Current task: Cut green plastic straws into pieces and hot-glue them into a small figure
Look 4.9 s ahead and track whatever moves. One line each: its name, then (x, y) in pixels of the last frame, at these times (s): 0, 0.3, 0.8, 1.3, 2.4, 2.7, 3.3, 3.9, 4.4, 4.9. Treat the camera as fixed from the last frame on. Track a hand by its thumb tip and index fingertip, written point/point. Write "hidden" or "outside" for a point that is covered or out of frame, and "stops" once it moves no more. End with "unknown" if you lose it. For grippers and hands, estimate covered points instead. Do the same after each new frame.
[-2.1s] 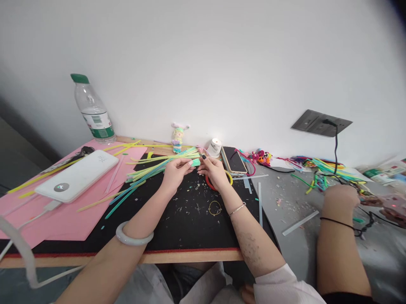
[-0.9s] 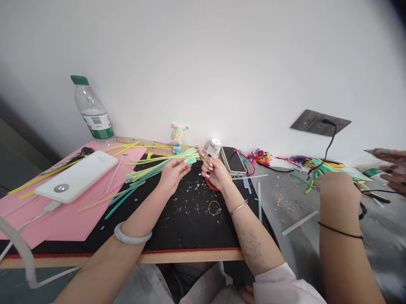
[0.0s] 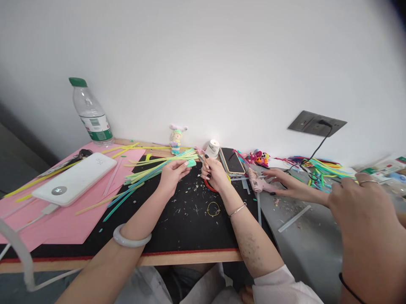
small mint-green craft figure: (191, 163) (192, 165) (193, 166) (192, 165) (193, 167) (197, 168) (222, 178) (190, 162) (191, 160) (193, 157)
pink hot glue gun: (258, 182) (258, 182) (253, 176) hidden (258, 170) (253, 167) (236, 165) (250, 162) (251, 161) (233, 150)
short translucent glue stick: hidden hidden hidden hidden (243, 168) (239, 171) (228, 173) (203, 155) hidden hidden
left hand: (190, 163)/(188, 162) (192, 164)/(190, 164) (195, 166)/(192, 163) (195, 167)/(191, 163) (195, 167)/(189, 163) (198, 169)/(197, 169) (232, 180)/(230, 174) (191, 167)/(196, 162) (182, 147)/(188, 143) (196, 159)/(196, 153)
right hand: (205, 158)/(210, 167) (203, 162)/(209, 166) (248, 171)/(246, 170) unknown

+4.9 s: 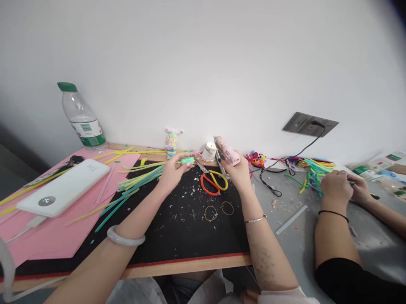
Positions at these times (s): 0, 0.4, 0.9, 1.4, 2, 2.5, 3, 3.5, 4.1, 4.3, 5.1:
small mint-green craft figure: (188, 160) (197, 172) (197, 177) (189, 173) (185, 167) stops
pink hot glue gun: (228, 153) (213, 162) (209, 166) (210, 166) (210, 170) (208, 170) (208, 170) (206, 172) (207, 171) (205, 173) (204, 174)
left hand: (192, 163)/(191, 157) (201, 177)/(200, 165) (202, 182)/(199, 167) (193, 176)/(192, 169) (187, 170)/(185, 164) (188, 170)/(185, 164) (186, 169)/(184, 164) (186, 171)/(185, 165) stops
right hand: (223, 161)/(223, 156) (211, 170)/(210, 166) (205, 175)/(205, 168) (208, 173)/(207, 167) (206, 176)/(205, 175) (205, 177)/(206, 178) (205, 176)/(206, 177) (203, 179)/(201, 172) (205, 177)/(205, 173) (202, 180)/(201, 174) (202, 181)/(201, 176)

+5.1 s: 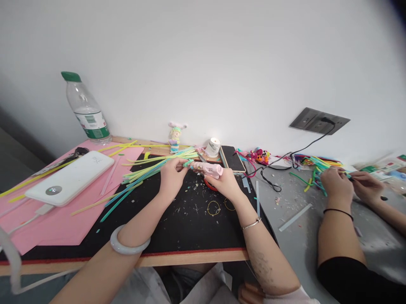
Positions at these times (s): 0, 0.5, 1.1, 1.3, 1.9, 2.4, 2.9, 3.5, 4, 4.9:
small mint-green craft figure: (187, 164) (185, 160) (178, 155) (181, 156) (187, 160) stops
pink hot glue gun: (209, 169) (216, 164) (200, 184) stops
short green snippet: (200, 170) (200, 170) (200, 170) (200, 170) (203, 159) (198, 155) (197, 156) hidden hidden hidden
left hand: (189, 166)/(189, 163) (187, 163)/(184, 158) (180, 158)/(176, 154) (183, 159)/(179, 155) (189, 163)/(186, 159) (191, 164)/(188, 158) stops
right hand: (206, 176)/(205, 171) (213, 170)/(213, 167) (214, 189)/(203, 176) (214, 171)/(208, 168) (209, 162)/(199, 157) (203, 157)/(200, 154) (201, 159)/(201, 161) (195, 160)/(195, 164) (197, 159)/(197, 158) (194, 163)/(193, 161)

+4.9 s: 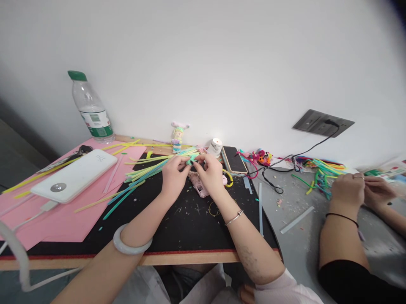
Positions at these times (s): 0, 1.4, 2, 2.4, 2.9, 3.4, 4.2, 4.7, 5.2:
small mint-green craft figure: (192, 160) (195, 162) (195, 161) (195, 163) (198, 162) (173, 166) (180, 168) (180, 172) (179, 172)
long translucent glue stick: (261, 209) (261, 209) (261, 209) (261, 209) (261, 209) (261, 213) (257, 221) (238, 231) (236, 234)
left hand: (190, 164)/(191, 161) (195, 166)/(194, 163) (195, 161)/(194, 161) (195, 163)/(194, 162) (196, 162)/(193, 161) (171, 166)/(171, 165) (181, 169)/(183, 165) (181, 172)/(185, 166) (192, 187)/(206, 178)
right hand: (196, 163)/(195, 161) (198, 160)/(200, 156) (199, 157)/(199, 159) (198, 160)/(200, 161) (208, 161)/(206, 163) (259, 204)/(259, 209) (248, 211)/(248, 216) (229, 222)/(230, 227) (226, 222)/(227, 227)

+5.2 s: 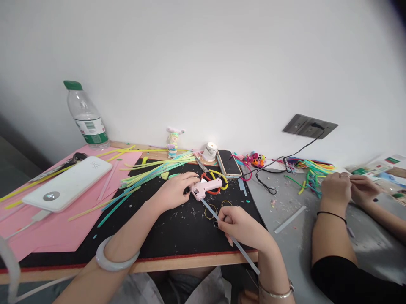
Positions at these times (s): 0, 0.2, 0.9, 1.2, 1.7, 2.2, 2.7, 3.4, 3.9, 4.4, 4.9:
small mint-green craft figure: (174, 176) (174, 176) (174, 176) (174, 176) (174, 176) (174, 176) (174, 176) (174, 176) (175, 177) (175, 168) (182, 167)
pink hot glue gun: (200, 187) (202, 188) (206, 183) (205, 181) (205, 181) (204, 181) (204, 182) (224, 167) (234, 163) (235, 164) (262, 180)
long translucent glue stick: (230, 235) (229, 236) (229, 228) (237, 219) (234, 212) (233, 215) (233, 211) (277, 184) (281, 164) (284, 164) (263, 220)
left hand: (187, 191)/(202, 182) (190, 194)/(204, 185) (198, 192)/(207, 188) (200, 188)/(207, 185) (201, 187)/(207, 184) (201, 188)/(206, 185) (200, 187)/(207, 184) (177, 166)/(180, 159) (179, 178)/(179, 170) (176, 169)/(177, 164) (181, 169)/(183, 165)
right hand: (221, 224)/(222, 229) (219, 225)/(220, 230) (220, 217)/(219, 224) (224, 206)/(224, 214) (219, 197)/(222, 203) (212, 195)/(213, 199) (216, 188)/(214, 186) (227, 175)/(222, 171) (232, 174)/(229, 174) (237, 174)/(236, 174) (266, 189)/(264, 182)

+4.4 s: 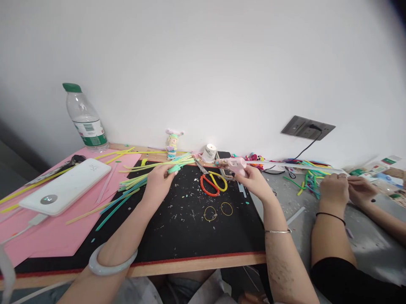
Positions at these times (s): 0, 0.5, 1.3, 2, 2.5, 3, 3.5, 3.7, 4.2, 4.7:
small mint-green craft figure: (174, 170) (181, 169) (182, 170) (183, 171) (184, 176) (183, 174) (182, 173) (185, 172) (183, 175) (183, 176)
pink hot glue gun: (234, 165) (261, 181) (252, 181) (254, 181) stops
long translucent glue stick: (282, 165) (262, 221) (248, 214) (254, 214) stops
left hand: (175, 171)/(176, 166) (180, 171)/(182, 166) (182, 172)/(183, 167) (183, 171)/(181, 168) (186, 174)/(184, 174) (184, 171)/(182, 171) (186, 169)/(183, 172) (186, 169)/(185, 170) (186, 170)/(182, 175) (186, 169)/(183, 176)
right hand: (236, 176)/(235, 176) (265, 191)/(263, 183) (265, 190)/(257, 180) (237, 173)/(231, 168) (189, 172)/(190, 177) (186, 170)/(187, 174) (187, 169)/(187, 173) (188, 169)/(190, 174) (187, 170)/(187, 176) (186, 171)/(188, 176)

